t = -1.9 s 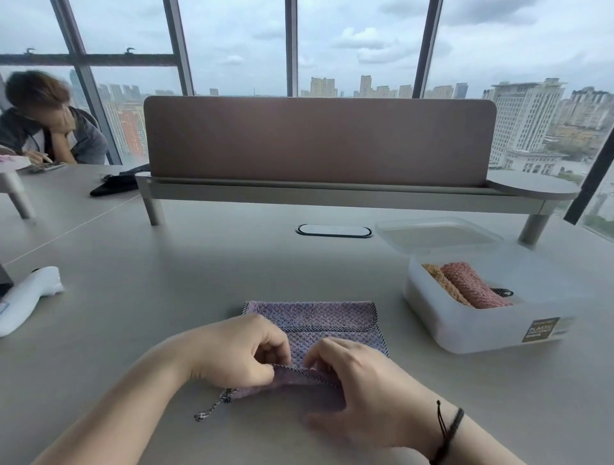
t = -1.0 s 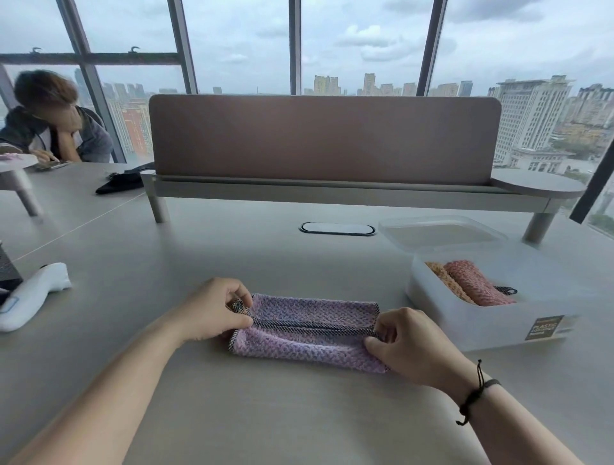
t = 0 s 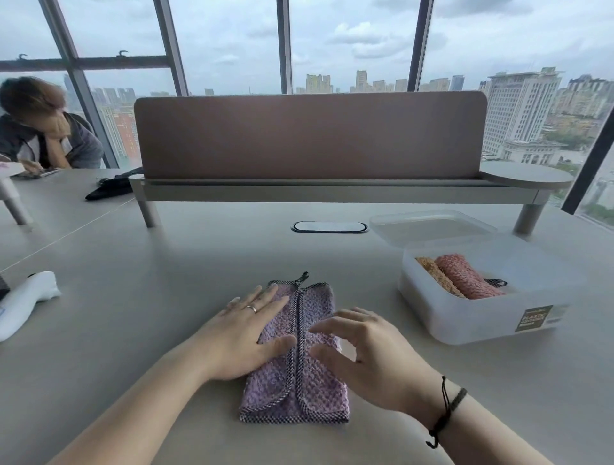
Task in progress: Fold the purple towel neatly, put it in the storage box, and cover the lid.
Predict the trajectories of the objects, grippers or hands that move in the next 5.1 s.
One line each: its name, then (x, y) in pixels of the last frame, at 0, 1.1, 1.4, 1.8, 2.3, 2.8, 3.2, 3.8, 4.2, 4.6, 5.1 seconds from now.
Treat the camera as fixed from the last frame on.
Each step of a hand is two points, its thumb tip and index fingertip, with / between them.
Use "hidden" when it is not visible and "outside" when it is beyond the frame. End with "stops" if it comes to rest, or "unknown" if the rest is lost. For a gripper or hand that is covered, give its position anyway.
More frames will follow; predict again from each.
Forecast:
purple towel: (297, 357) (309, 344) (308, 343) (308, 332) (311, 325) (310, 322) (311, 320) (311, 321) (309, 315) (311, 311) (311, 322)
left hand: (297, 339)/(289, 292) (301, 390)/(311, 320) (301, 400)/(313, 318) (292, 416)/(291, 362) (290, 342)/(287, 331) (286, 330)/(276, 328) (289, 327)/(274, 327) (305, 367)/(313, 337) (286, 351)/(302, 328) (282, 327)/(291, 317) (289, 312)/(281, 291)
right hand: (311, 346)/(306, 326) (363, 389)/(319, 358) (348, 397)/(312, 384) (328, 372)/(328, 363) (337, 339)/(342, 347) (333, 328)/(340, 327) (338, 324)/(338, 317) (312, 372)/(315, 343) (326, 343)/(322, 337) (346, 345)/(336, 324) (342, 324)/(345, 309)

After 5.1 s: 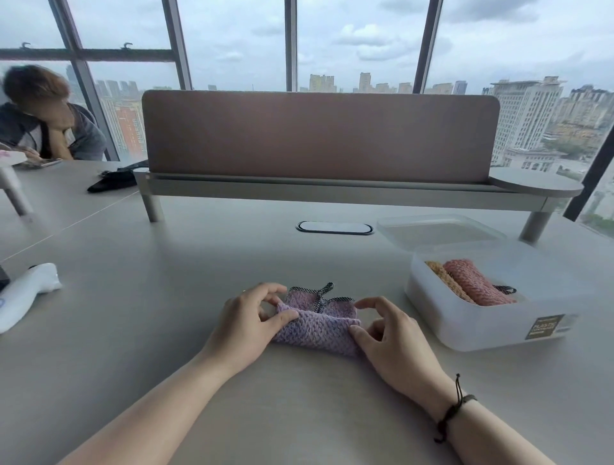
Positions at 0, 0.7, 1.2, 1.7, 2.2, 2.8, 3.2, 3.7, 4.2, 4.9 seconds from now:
purple towel: (318, 324) (321, 318) (316, 323) (326, 323) (323, 324) (316, 347) (320, 347) (350, 328) (493, 267) (307, 296)
translucent plastic storage box with hinged lid: (496, 294) (496, 294) (496, 294) (496, 294) (496, 294) (496, 294) (496, 294) (496, 294) (504, 306) (485, 318)
left hand: (295, 313)/(288, 292) (321, 364)/(328, 310) (296, 342)/(312, 308) (298, 306)/(294, 291) (302, 307)/(294, 300) (315, 315)/(299, 298) (326, 333)/(307, 287) (358, 314)/(337, 264) (453, 270)/(447, 246) (420, 288)/(416, 277)
right hand: (350, 327)/(353, 312) (318, 372)/(323, 307) (341, 334)/(330, 320) (348, 310)/(356, 298) (341, 313)/(356, 313) (328, 352)/(348, 355) (322, 365)/(347, 364) (356, 325)/(370, 315) (497, 262)/(473, 250) (474, 263)/(471, 256)

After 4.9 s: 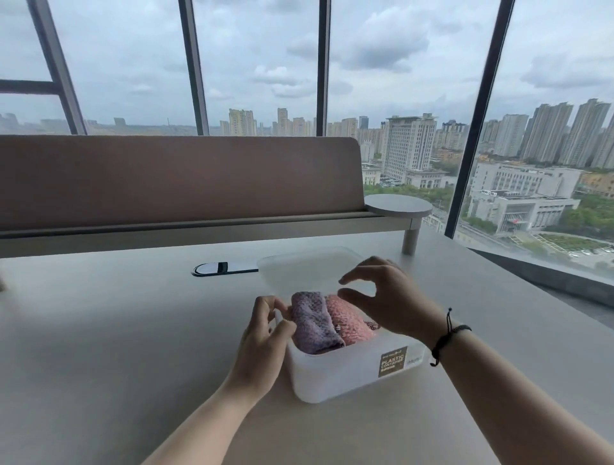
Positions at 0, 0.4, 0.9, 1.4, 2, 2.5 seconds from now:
translucent plastic storage box with hinged lid: (351, 344) (248, 388) (216, 385) stops
left hand: (291, 326)/(289, 315) (167, 342)/(164, 342) (136, 332)/(141, 303) (138, 338)/(156, 303) (135, 341)/(160, 314) (130, 339)/(159, 325)
right hand: (338, 291)/(337, 285) (305, 321)/(298, 310) (281, 316)/(285, 291) (311, 297)/(282, 291) (282, 320)/(268, 301) (286, 318)/(275, 300)

